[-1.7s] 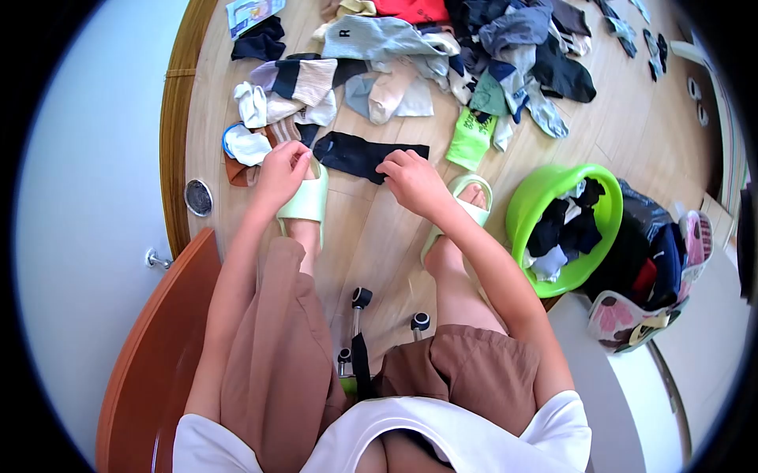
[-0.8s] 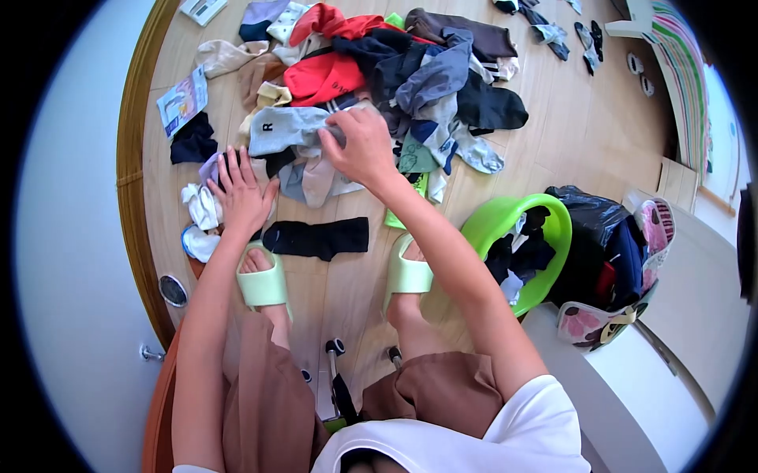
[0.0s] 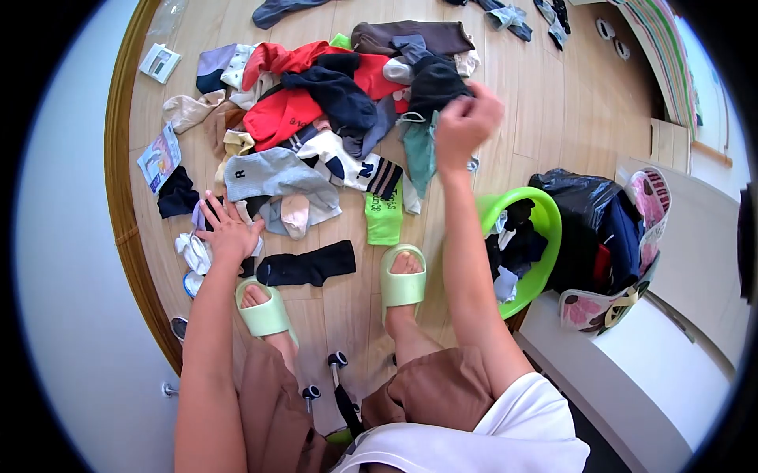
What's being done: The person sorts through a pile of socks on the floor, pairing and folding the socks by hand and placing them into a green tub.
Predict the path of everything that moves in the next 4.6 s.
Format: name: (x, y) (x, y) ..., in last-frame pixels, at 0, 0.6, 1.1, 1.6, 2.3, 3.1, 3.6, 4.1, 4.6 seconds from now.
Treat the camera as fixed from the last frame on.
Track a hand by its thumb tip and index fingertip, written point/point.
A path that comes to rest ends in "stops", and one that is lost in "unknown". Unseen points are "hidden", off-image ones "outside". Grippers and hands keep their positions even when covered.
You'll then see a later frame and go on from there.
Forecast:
black sock: (307, 265) (307, 265) (307, 265) (307, 265) (307, 265) (302, 175) (316, 154) (312, 152) (301, 162)
black sock with grey lettering: (332, 85) (294, 111) (300, 123) (274, 148) (304, 161) (288, 173) (301, 158) (300, 157) (291, 166)
right hand: (463, 101)/(468, 85) (291, 173)/(282, 162) (311, 89)/(313, 93) (313, 124)/(307, 110) (347, 201)/(355, 188) (378, 162)/(374, 156) (386, 159)/(372, 154) (359, 131)/(364, 122) (347, 134)/(353, 131)

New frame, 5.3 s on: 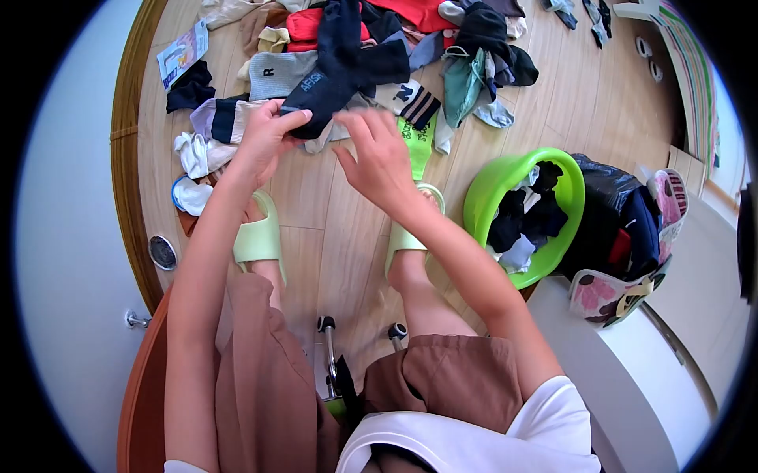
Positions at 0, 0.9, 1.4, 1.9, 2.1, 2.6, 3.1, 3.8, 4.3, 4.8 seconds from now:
black sock: (338, 80) (303, 166) (323, 201) (291, 168) (293, 169) (300, 166) (310, 184) (319, 187) (338, 176) (331, 172)
left hand: (306, 110)/(304, 103) (299, 181)/(304, 154) (317, 210)/(326, 177) (282, 175)/(288, 146) (280, 166)/(292, 140) (279, 156)/(294, 142) (301, 188)/(305, 158) (311, 211)/(315, 151) (304, 186)/(293, 159) (315, 181)/(321, 174)
right hand: (340, 146)/(334, 119) (331, 182)/(326, 166) (324, 164)/(318, 161) (369, 245)/(370, 228) (341, 212)/(335, 173) (319, 195)/(332, 179) (324, 213)/(346, 207) (342, 199)/(336, 182) (340, 193)/(340, 156) (330, 190)/(338, 149)

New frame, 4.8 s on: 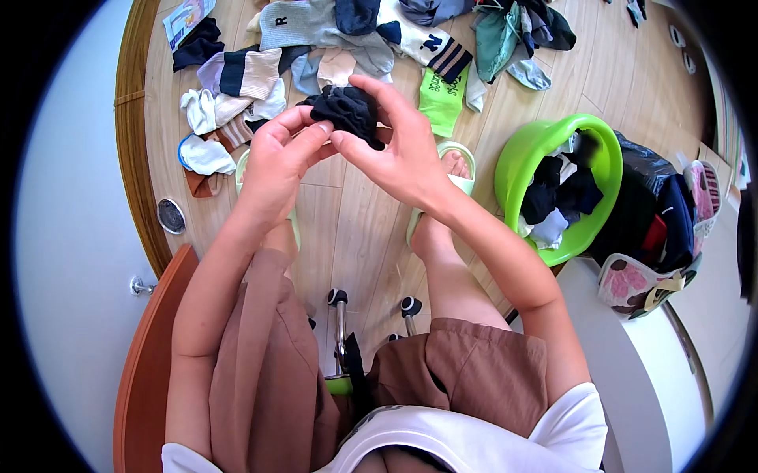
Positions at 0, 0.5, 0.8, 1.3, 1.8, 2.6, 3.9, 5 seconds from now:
black sock: (346, 114) (336, 117) (339, 108) (336, 123) (326, 160) (299, 122) (296, 125) (327, 242)
left hand: (326, 122)/(334, 116) (326, 124)/(331, 112) (299, 109)/(319, 102) (289, 92)/(305, 95) (314, 112)/(326, 116) (290, 94)/(299, 96) (296, 107)/(304, 95) (306, 145)/(308, 135)
right hand: (344, 133)/(355, 87) (343, 131)/(347, 91) (357, 107)/(358, 92) (367, 98)/(333, 109) (341, 132)/(306, 144) (324, 155)/(344, 111) (332, 140)/(348, 134) (337, 245)/(334, 210)

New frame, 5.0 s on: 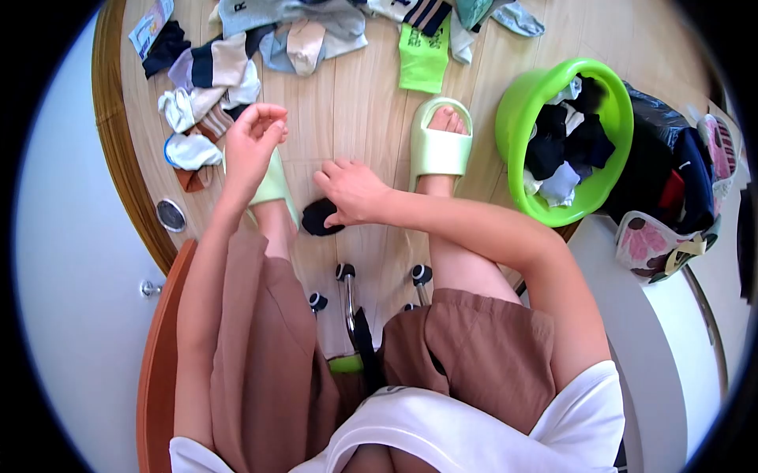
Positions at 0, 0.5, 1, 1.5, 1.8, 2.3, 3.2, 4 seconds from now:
black sock: (321, 218) (310, 221) (304, 141) (349, 123) (362, 116) (379, 104) (388, 98) (557, 132)
left hand: (281, 122)/(283, 111) (290, 138)/(296, 131) (317, 169)/(308, 124) (343, 149)/(314, 102) (345, 134)/(346, 103) (317, 126)/(306, 114) (300, 131)/(298, 118) (342, 114)/(345, 94)
right hand: (332, 219)/(324, 184) (333, 224)/(322, 212) (328, 146)/(317, 122) (349, 145)/(345, 118) (359, 128)/(362, 106) (381, 129)/(376, 97) (380, 127)/(385, 93) (571, 145)/(581, 148)

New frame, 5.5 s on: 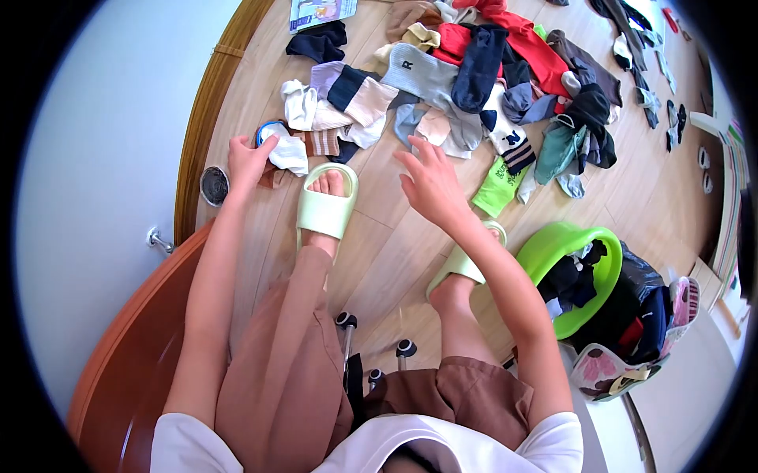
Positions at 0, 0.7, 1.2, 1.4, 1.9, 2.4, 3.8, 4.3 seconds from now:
white sock with blue trim: (283, 149) (336, 134) (519, 123) (534, 113) (534, 113) (535, 99) hidden hidden
rust brown striped sock: (271, 176) (316, 160) (502, 156) (525, 123) (525, 123) (512, 92) hidden (574, 59)
lilac, navy and cream sock: (353, 91) (351, 87) (503, 38) (537, 45) (537, 45) (537, 45) hidden hidden
crumpled dark navy sock: (317, 43) (317, 43) (317, 43) (317, 43) (344, 39) (419, 55) hidden hidden
neon green sock: (500, 187) (500, 187) (500, 187) (500, 187) (500, 187) (480, 123) (550, 63) (550, 72)
grey sock with letter R: (423, 76) (423, 76) hidden hidden hidden (463, 109) hidden hidden
heap of mixed socks: (486, 83) (486, 83) (486, 83) (486, 83) (486, 83) (480, 67) (523, 35) (549, 45)
left hand: (263, 139)/(250, 139) (329, 119)/(319, 98) (531, 114)/(530, 49) (468, 44)/(470, 25) (344, 44)/(333, 40) (481, 61)/(458, 49) (309, 39)/(299, 37) (330, 19)/(329, 12)
right hand: (407, 178)/(399, 154) (363, 129)/(374, 81) (553, 77)/(555, 59) (574, 100)/(588, 87) (506, 187)/(539, 164) (506, 113)/(511, 101) (592, 37)/(608, 42) (593, 176)/(612, 169)

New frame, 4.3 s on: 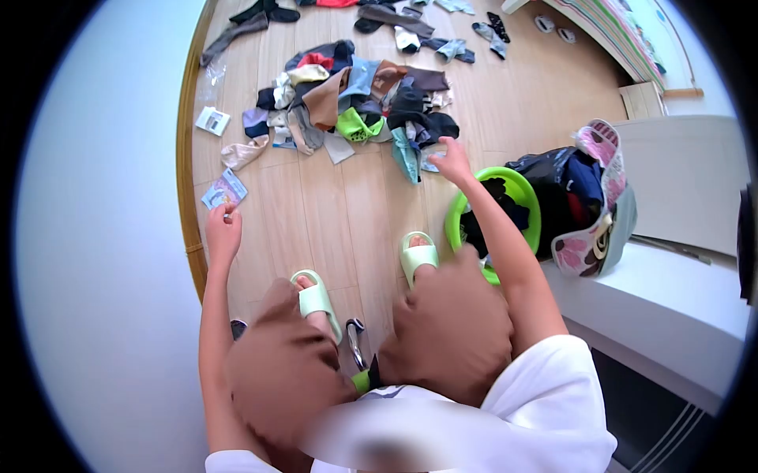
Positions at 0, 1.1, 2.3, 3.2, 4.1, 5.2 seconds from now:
neon green sock: (359, 125) (359, 125) (358, 97) (361, 104) stops
teal green sock: (406, 154) (404, 151) (408, 98) stops
left hand: (236, 212)/(232, 207) (327, 140)/(340, 131) (329, 86)/(335, 75) (346, 122)/(333, 121) (360, 179)/(350, 188) (300, 141)/(306, 148)
right hand: (428, 157)/(441, 138) (397, 156)/(429, 118) (348, 114)/(336, 105) (353, 138)/(353, 141) (336, 149)/(338, 143) (325, 138)/(328, 137)

